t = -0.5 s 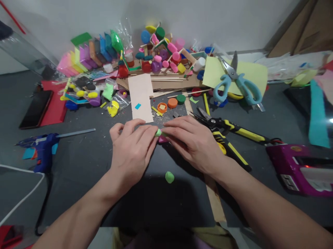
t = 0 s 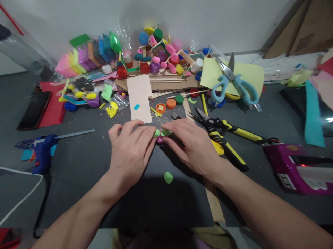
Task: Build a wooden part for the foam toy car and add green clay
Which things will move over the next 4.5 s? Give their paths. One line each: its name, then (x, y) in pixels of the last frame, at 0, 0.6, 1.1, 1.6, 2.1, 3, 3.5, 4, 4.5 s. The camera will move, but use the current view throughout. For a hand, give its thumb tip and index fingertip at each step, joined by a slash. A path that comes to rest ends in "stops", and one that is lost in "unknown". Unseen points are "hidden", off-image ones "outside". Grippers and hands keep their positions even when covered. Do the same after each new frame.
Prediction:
foam toy car with pink wheels and green clay: (159, 138) (160, 138) (160, 137) (161, 137) (160, 137) (157, 137) (156, 134) (158, 130) (150, 139)
left hand: (155, 136)/(157, 132) (155, 136)/(157, 132) (156, 137)/(156, 131) (156, 137)/(160, 132) (156, 137)/(160, 126) (156, 136)/(156, 122) (157, 152)/(166, 154) (162, 136)/(165, 129) (166, 147)/(163, 128)
right hand: (164, 137)/(160, 131) (167, 136)/(162, 133) (169, 134)/(163, 130) (169, 134)/(163, 132) (170, 134)/(164, 131) (162, 142)/(161, 114) (163, 138)/(163, 112) (167, 139)/(177, 109) (162, 146)/(165, 126)

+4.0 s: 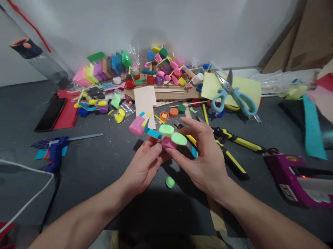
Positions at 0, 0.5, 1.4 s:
foam toy car with pink wheels and green clay: (162, 136) (154, 144) (152, 145)
left hand: (166, 141)/(168, 135) (169, 151)/(166, 135) (169, 150)/(166, 134)
right hand: (169, 145)/(179, 119) (165, 151)/(168, 132) (162, 155)/(162, 138)

